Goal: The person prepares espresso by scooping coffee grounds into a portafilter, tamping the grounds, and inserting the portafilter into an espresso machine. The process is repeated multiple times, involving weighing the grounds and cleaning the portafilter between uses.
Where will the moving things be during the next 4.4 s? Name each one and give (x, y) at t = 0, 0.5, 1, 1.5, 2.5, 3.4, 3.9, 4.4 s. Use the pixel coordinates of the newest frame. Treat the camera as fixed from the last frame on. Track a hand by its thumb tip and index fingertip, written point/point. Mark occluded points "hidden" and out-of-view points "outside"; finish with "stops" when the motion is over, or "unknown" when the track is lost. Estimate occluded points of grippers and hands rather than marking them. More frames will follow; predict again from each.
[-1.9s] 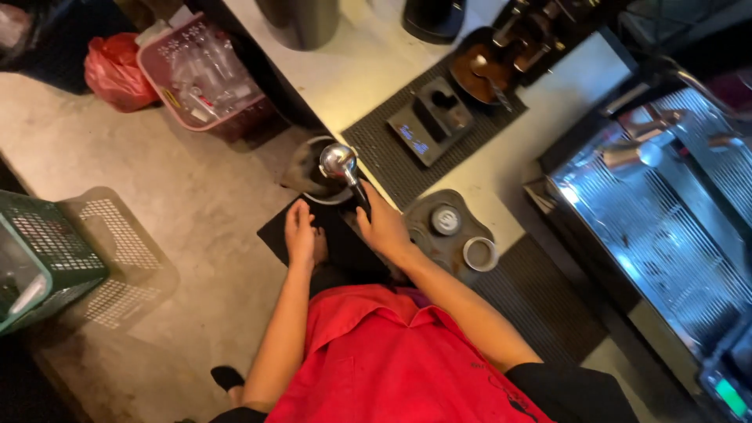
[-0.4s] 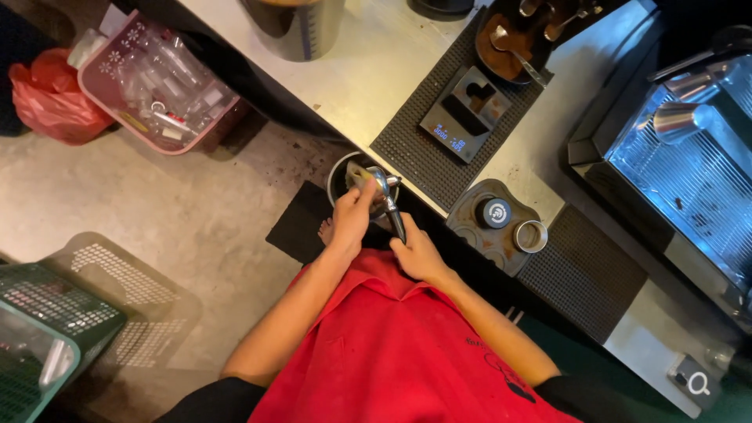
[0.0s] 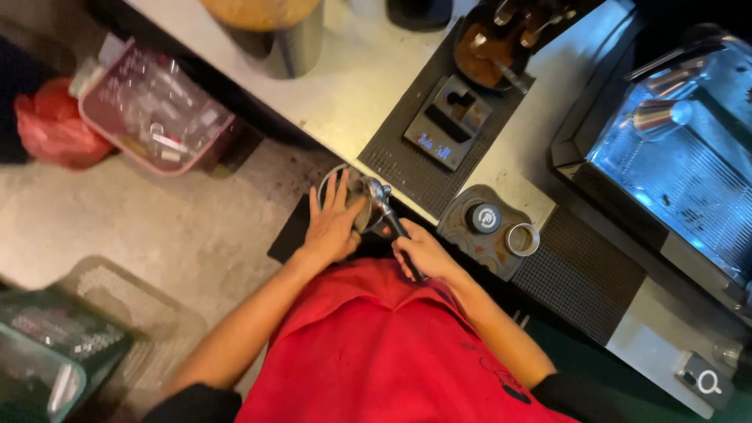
portafilter with black handle: (387, 211) (374, 200) (379, 213) (550, 275) (504, 111) (490, 102) stops
brown cleaning cloth: (358, 200) (321, 190) (327, 197) (327, 197) (327, 197) (327, 197) (327, 197) hidden
metal dosing ring: (522, 240) (522, 240) (522, 240) (530, 239) (488, 98) (469, 89) stops
left hand: (352, 236)/(363, 201) (330, 198)/(323, 216) (296, 208)/(270, 205) (515, 260)/(543, 237) (441, 133)/(460, 60) (418, 109)/(416, 73) (440, 191)/(464, 157) (396, 108)/(403, 105)
right hand: (395, 247)/(385, 238) (389, 233)/(386, 199) (394, 247)/(388, 225) (539, 296)/(535, 294) (511, 126)/(514, 123) (513, 96)/(523, 97) (524, 88)/(538, 79) (522, 81)/(517, 79)

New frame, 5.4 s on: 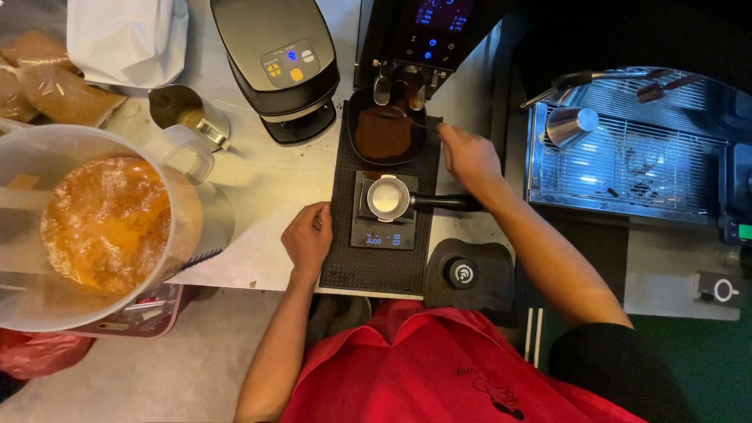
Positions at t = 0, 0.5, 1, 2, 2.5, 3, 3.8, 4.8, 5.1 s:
metal spoon: (421, 123) (414, 145) (433, 147) (426, 119) (411, 143) (432, 177) (410, 135) (440, 185) (438, 145)
left hand: (325, 206)/(327, 206) (325, 205)/(327, 207) (338, 208)/(330, 198) stops
right hand: (442, 140)/(441, 138) (442, 146)/(431, 146) (473, 139)/(464, 148) (450, 133)/(450, 133) (442, 144)/(433, 144) (477, 172)/(467, 171) (435, 135)/(432, 134) (481, 205)/(478, 199) (476, 150)/(472, 148)

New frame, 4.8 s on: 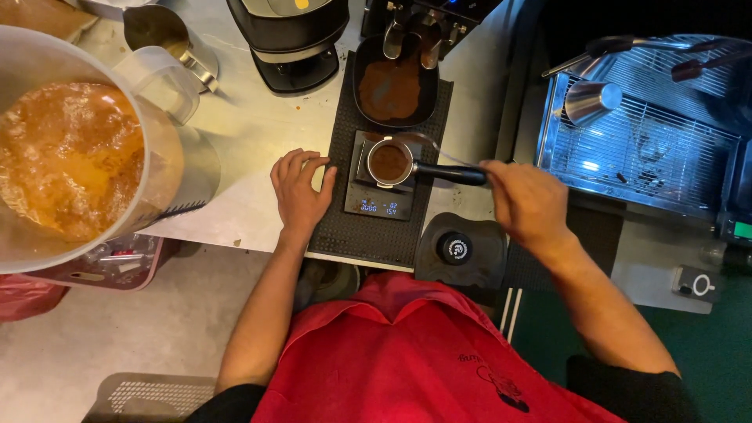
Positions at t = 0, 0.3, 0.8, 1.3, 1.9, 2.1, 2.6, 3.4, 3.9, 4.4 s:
portafilter with black handle: (415, 167) (415, 167) (415, 167) (415, 167) (415, 167) (415, 167) (415, 167) (415, 167) (414, 164) (498, 298)
metal dosing ring: (390, 161) (390, 161) (390, 161) (390, 161) (390, 161) (390, 161) (390, 161) (390, 161) (391, 153) (499, 275)
metal spoon: (444, 153) (445, 109) (415, 107) (439, 149) (433, 109) (422, 106) (421, 103) (416, 109) (408, 92) (408, 92)
left hand: (333, 169)/(326, 163) (335, 168)/(327, 163) (334, 169)/(326, 163) (334, 169)/(326, 163) (335, 169)/(327, 164) (335, 170)/(327, 164) (336, 170)/(327, 163) (335, 170)/(329, 165) (339, 170)/(327, 163) (391, 233)/(388, 217)
right hand: (485, 178)/(483, 171) (487, 118)/(482, 116) (454, 105)/(442, 108) (490, 155)/(481, 150) (472, 112)/(467, 113) (458, 106)/(454, 107) (467, 100)/(456, 103) (454, 107)/(444, 112) (426, 155)/(448, 186) (495, 321)/(482, 332)

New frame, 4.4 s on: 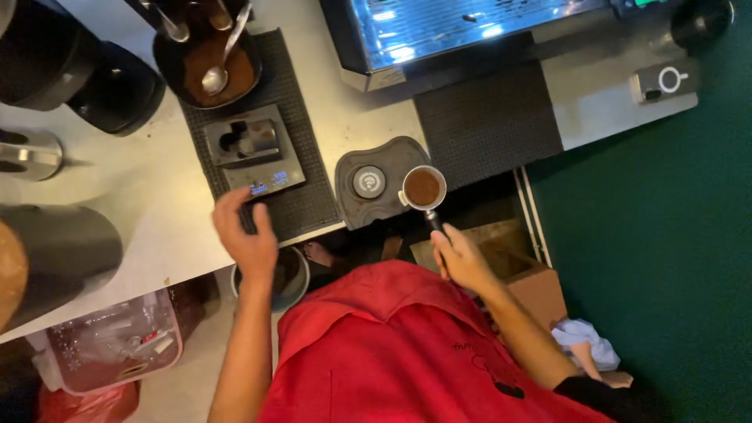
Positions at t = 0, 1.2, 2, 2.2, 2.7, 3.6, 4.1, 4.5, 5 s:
portafilter with black handle: (429, 209) (417, 224) (426, 226) (426, 224) (426, 222) (356, 238) (117, 110) (114, 99) (110, 96)
metal dosing ring: (424, 187) (411, 171) stops
round black coffee distributor tamper: (369, 182) (372, 185) (427, 212) (423, 206) (378, 184) (358, 193) stops
left hand: (260, 204)/(249, 191) (382, 211)/(376, 172) (438, 232)/(437, 233) (428, 232)/(432, 215) (396, 208)/(393, 171) (360, 230)/(342, 199) (231, 230)/(195, 213) (253, 225)/(203, 201) (256, 224)/(206, 200)
right hand: (436, 233)/(431, 249) (431, 239)/(438, 252) (435, 239)/(442, 253) (437, 239)/(444, 253) (440, 240)/(447, 256) (352, 244)/(367, 246) (127, 141)/(151, 145) (98, 110)/(127, 127) (90, 104)/(120, 123)

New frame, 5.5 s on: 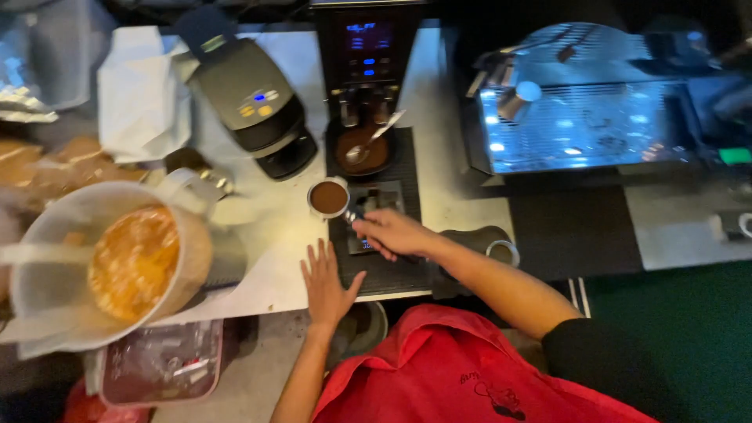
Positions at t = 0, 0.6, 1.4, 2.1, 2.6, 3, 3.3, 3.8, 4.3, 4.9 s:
portafilter with black handle: (348, 214) (628, 114) (723, 82) (745, 94) stops
black scale with green display: (731, 139) (731, 139) (731, 139) (731, 139) (731, 139) (702, 128) (654, 139) (605, 139) stops
small steel pitcher with green sticker: hidden (749, 86) (749, 86) (749, 86) (749, 86) (698, 91) (651, 96) (595, 103) (643, 103) (643, 103)
left hand: (366, 274)/(330, 242) (433, 236)/(427, 233) (548, 247)/(547, 243) (711, 189)/(681, 151) (728, 162)/(688, 133) (694, 164)/(663, 135) (651, 172)/(620, 143) (591, 178)/(559, 148) (548, 224)/(530, 198) (569, 215)/(556, 196)
right hand: (357, 224)/(361, 239) (617, 138)/(601, 127) (745, 118)/(716, 66) outside outside (733, 136)/(716, 123) (675, 148)/(667, 129) (628, 150)/(625, 127) outside outside

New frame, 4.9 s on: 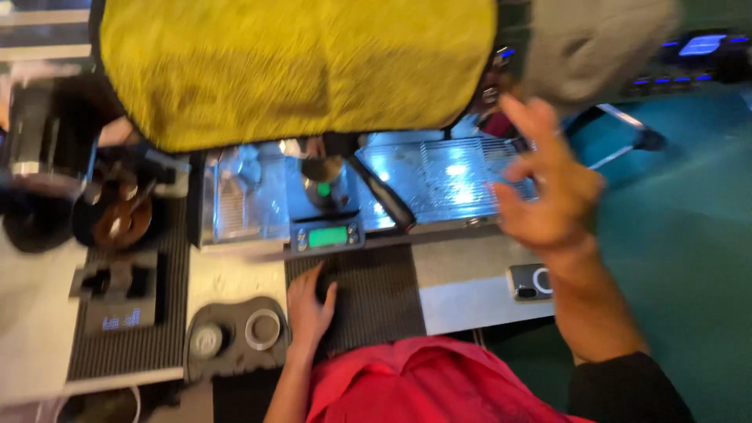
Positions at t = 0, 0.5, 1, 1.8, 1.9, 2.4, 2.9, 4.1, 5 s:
portafilter with black handle: (535, 177) (530, 180) (444, 154) (479, 183) (476, 180) (467, 176) (455, 237) (116, 418) (97, 413)
left hand: (332, 284)/(321, 264) (401, 288)/(393, 267) (436, 293)/(429, 277) (433, 292)/(428, 279) (433, 294)/(427, 280) (425, 300)/(422, 285) (398, 318)/(396, 305) outside outside
right hand: (498, 175)/(512, 158) (518, 159)/(521, 181) (442, 147)/(442, 139) (470, 202)/(459, 191) (466, 193)/(457, 183) (454, 189)/(447, 179) (458, 265)/(441, 257) outside (134, 415)/(104, 401)

